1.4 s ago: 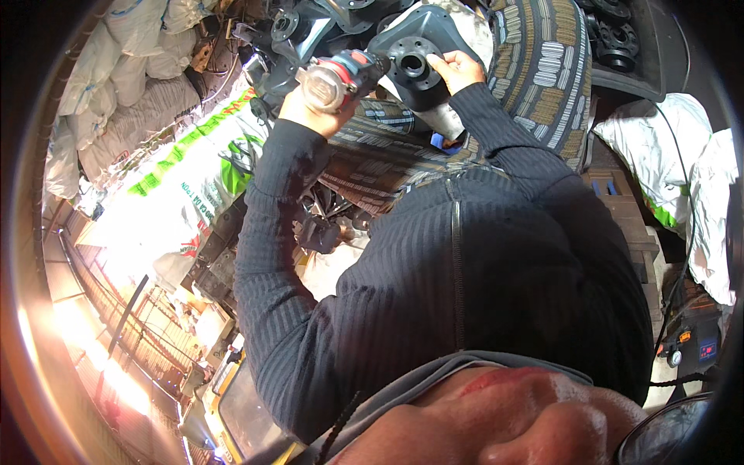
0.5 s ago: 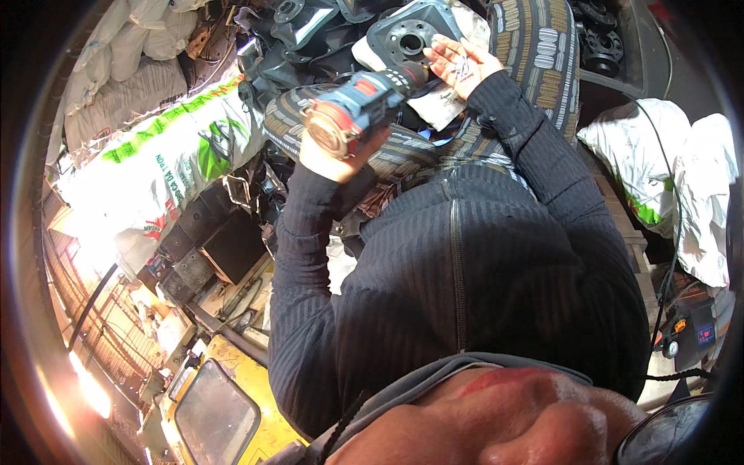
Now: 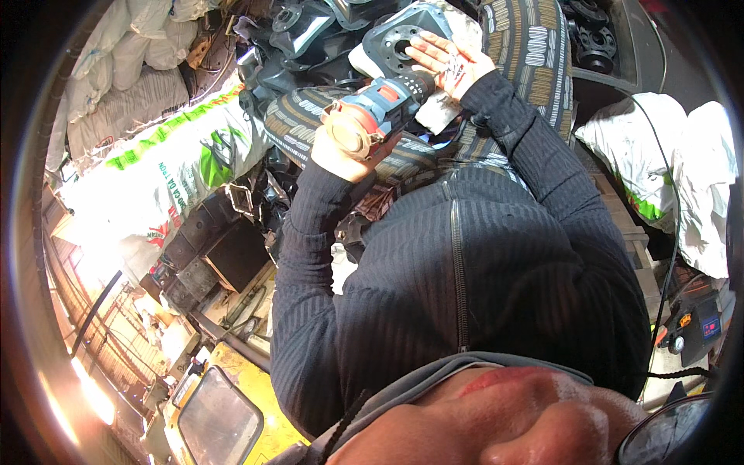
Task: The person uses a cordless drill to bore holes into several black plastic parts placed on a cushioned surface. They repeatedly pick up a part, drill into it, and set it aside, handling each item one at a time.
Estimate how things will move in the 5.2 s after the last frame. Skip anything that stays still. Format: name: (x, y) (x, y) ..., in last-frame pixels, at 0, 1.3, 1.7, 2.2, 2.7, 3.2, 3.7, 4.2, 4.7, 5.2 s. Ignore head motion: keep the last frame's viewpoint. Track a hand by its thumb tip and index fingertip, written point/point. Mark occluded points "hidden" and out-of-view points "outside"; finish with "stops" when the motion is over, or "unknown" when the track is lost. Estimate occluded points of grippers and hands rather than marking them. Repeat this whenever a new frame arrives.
blue and red cordless drill: (372, 110) (394, 127) (371, 95) (377, 72) (387, 78) (373, 89) (388, 175) stops
black plastic horn with round flange: (409, 42) (409, 42) (409, 42) (416, 41) (414, 41) (415, 46) (412, 48) (419, 41) (422, 43) (426, 37)
handful of small silver screws: (453, 69) (443, 97) hidden hidden hidden hidden hidden hidden hidden hidden
left hand: (393, 140)/(378, 108) (404, 158)/(383, 104) (386, 124)/(368, 97) (377, 102)/(369, 85) (384, 103)/(377, 79) (384, 114)/(375, 87) (378, 201)/(379, 156) (418, 73)/(416, 24) (424, 77)/(418, 29) (429, 54)/(428, 47)
right hand: (458, 39)/(425, 36) (433, 71)/(419, 73) (442, 71)/(434, 72) (420, 73)/(426, 74) (418, 75)/(432, 62) (427, 70)/(434, 67) (440, 58)/(440, 69) (438, 56)/(445, 66) (439, 59)/(447, 67) (439, 53)/(451, 68)

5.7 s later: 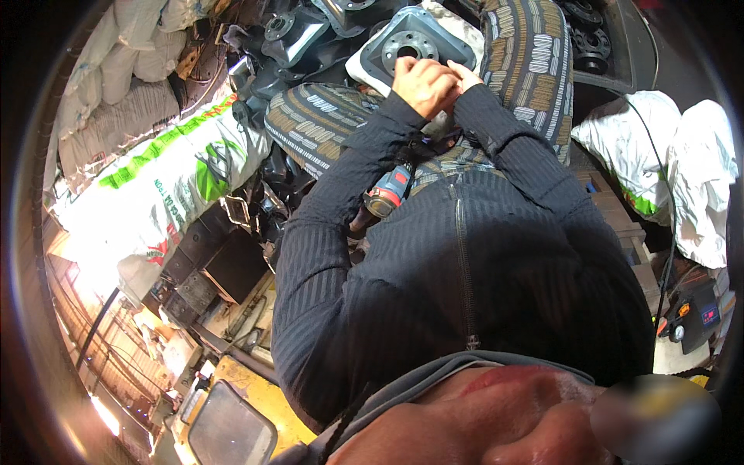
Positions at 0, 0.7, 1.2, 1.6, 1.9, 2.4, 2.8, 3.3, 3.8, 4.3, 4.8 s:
blue and red cordless drill: (389, 189) (389, 189) (389, 189) (392, 187) (332, 155) (347, 138) (342, 138) (336, 121) (368, 105) (370, 112) (364, 101)
black plastic horn with round flange: (414, 49) (418, 52) (419, 53) (412, 57) (412, 57) (412, 57) (412, 57) (412, 57) (407, 64) stops
handful of small silver screws: hidden hidden hidden (457, 90) (452, 101) (451, 103) (451, 105) hidden hidden hidden hidden
left hand: (454, 86)/(452, 79) (440, 73)/(413, 28) (386, 86)/(355, 46) (388, 203)/(373, 178) (364, 183)/(350, 158) (372, 165)/(363, 145) (363, 169)/(359, 156) (357, 144)/(345, 117) (367, 134)/(358, 108) (361, 143)/(353, 106) (379, 135)/(361, 111)
right hand: (446, 62)/(434, 70) (447, 53)/(443, 49) (455, 49)/(449, 46) (447, 78)/(433, 68) (438, 81)/(423, 77) (435, 83)/(418, 80) (435, 89)/(418, 91) (445, 74)/(434, 71) (426, 63)/(427, 63) (426, 69)/(427, 70) (427, 57)/(428, 56)

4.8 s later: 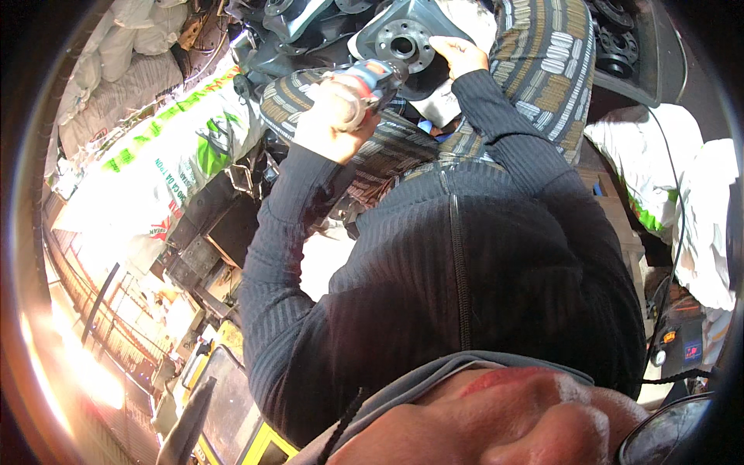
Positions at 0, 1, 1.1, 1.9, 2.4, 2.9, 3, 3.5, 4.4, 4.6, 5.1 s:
blue and red cordless drill: (358, 91) (335, 123) (334, 122) (331, 96) (369, 79) (387, 83) (384, 83) (352, 97) (390, 140) (380, 131) (346, 71)
handful of small silver screws: hidden (455, 91) (454, 92) hidden hidden hidden hidden (462, 79) (441, 75) (441, 75) hidden
left hand: (373, 125)/(357, 98) (361, 154)/(352, 132) (359, 154)/(349, 129) (354, 126)/(339, 98) (371, 111)/(361, 87) (381, 106)/(384, 62) (379, 107)/(380, 69) (379, 129)/(367, 100) (397, 171)/(372, 110) (388, 159)/(369, 103) (356, 99)/(337, 70)
right hand: (434, 39)/(436, 38) (435, 77)/(415, 69) (433, 78)/(413, 68) (457, 52)/(444, 50) (423, 65)/(429, 65) (418, 71)/(424, 74) (418, 71)/(424, 75) (447, 58)/(440, 49) (433, 52)/(431, 49) (433, 53)/(426, 47) (431, 45)/(436, 50)

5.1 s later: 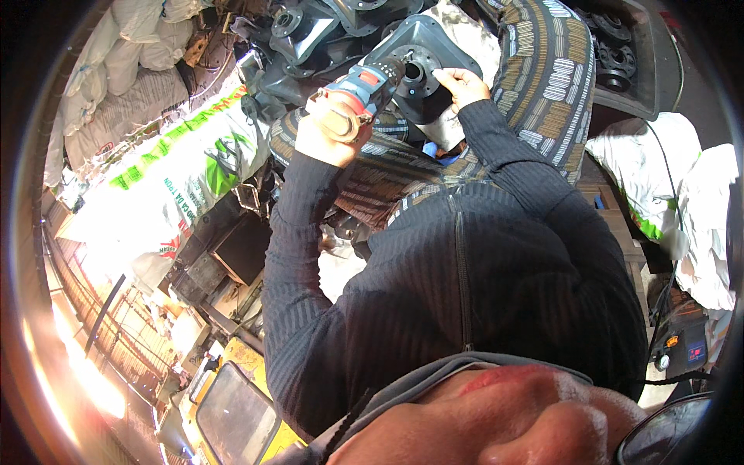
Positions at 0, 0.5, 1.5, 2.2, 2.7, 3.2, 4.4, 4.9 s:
blue and red cordless drill: (356, 98) (350, 88) (398, 168) (398, 196) stops
black plastic horn with round flange: (421, 64) (420, 71) (422, 61) (260, 135) hidden hidden hidden hidden
black plastic horn with narrow neck: hidden hidden hidden hidden hidden (325, 163) (435, 59) (433, 68)
left hand: (367, 127)/(348, 97) (366, 114)/(355, 83) (391, 194)/(375, 151) (252, 168)/(258, 166) (320, 125)/(317, 123) (343, 168)/(341, 163) (392, 53)/(381, 40) (433, 73)/(416, 48)
right hand: (437, 69)/(441, 73) (422, 91)/(434, 103) (430, 62)/(446, 73) (277, 85)/(290, 86) (447, 41)/(442, 40) (439, 35)/(437, 31) (602, 32)/(614, 22) (598, 21)/(616, 3)

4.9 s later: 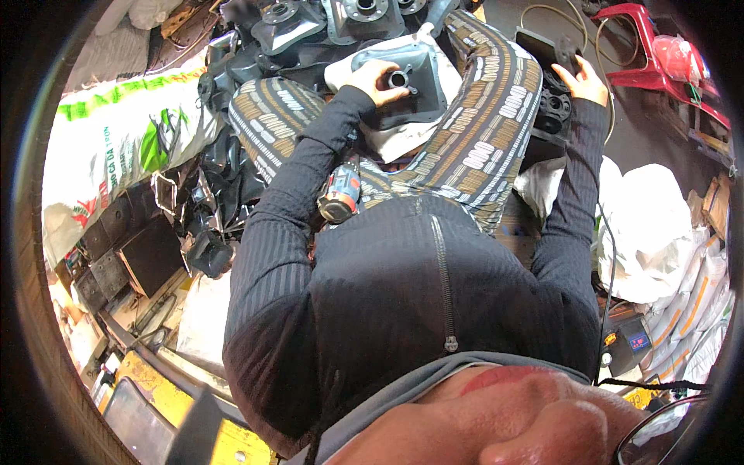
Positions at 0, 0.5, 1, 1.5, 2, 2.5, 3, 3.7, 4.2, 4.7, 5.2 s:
blue and red cordless drill: (341, 191) (341, 191) (341, 191) (337, 189) (286, 143) (319, 139) (326, 138) (315, 139) (318, 147) (312, 98) (320, 83)
black perforated flange ring: (568, 56) (400, 69) (402, 75) (401, 74) (399, 75) (401, 77) (401, 77) (401, 77) (401, 77) (399, 81) (397, 85)
handful of small silver screws: hidden hidden hidden hidden hidden (425, 110) (425, 131) (425, 134) hidden hidden hidden
left hand: (396, 89)/(389, 65) (367, 74)/(359, 74) (308, 179)/(302, 151) (331, 205)/(318, 174) (304, 170)/(302, 155) (339, 172)/(335, 146) (342, 173)/(337, 144) (327, 169)/(324, 152) (328, 178)/(330, 151) (321, 128)/(316, 101) (327, 113)/(327, 85)
right hand: (551, 70)/(569, 59) (411, 94)/(403, 70) (402, 100)/(406, 80) (399, 100)/(405, 81) (397, 100)/(403, 83) (419, 93)/(409, 79) (412, 107)/(397, 100) (412, 113)/(398, 111) (407, 122)/(390, 127) (432, 79)/(431, 78) (410, 88)/(417, 94)

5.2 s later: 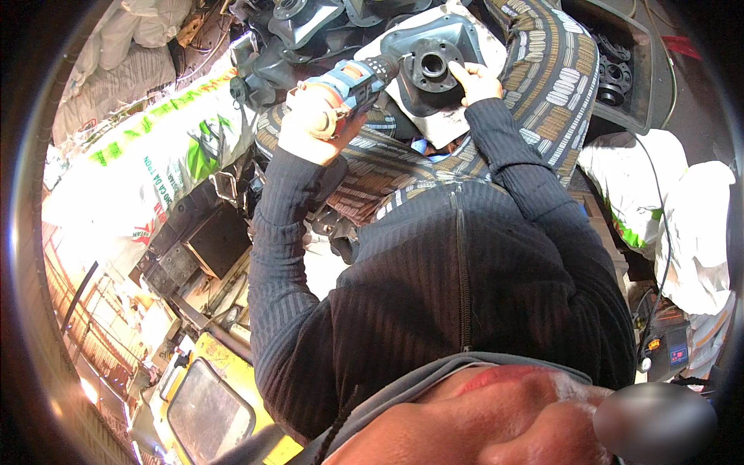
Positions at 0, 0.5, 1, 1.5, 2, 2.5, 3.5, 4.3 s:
blue and red cordless drill: (339, 93) (358, 81) (367, 68) (369, 66) (361, 128) (378, 144) (357, 153) (355, 126)
handful of small silver screws: hidden hidden hidden hidden (475, 110) (466, 114) (463, 127) hidden
left hand: (356, 119)/(349, 90) (367, 109)/(356, 82) (372, 92)/(362, 70) (374, 93)/(363, 65) (377, 158)/(368, 121) (394, 179)/(390, 139) (370, 181)/(371, 154) (357, 153)/(352, 131)
right hand: (448, 67)/(459, 70) (446, 68)/(456, 71) (444, 72)/(452, 74) (445, 70)/(455, 73) (473, 83)/(466, 75) (471, 85)/(439, 93) (449, 102)/(441, 104) (448, 92)/(445, 97)

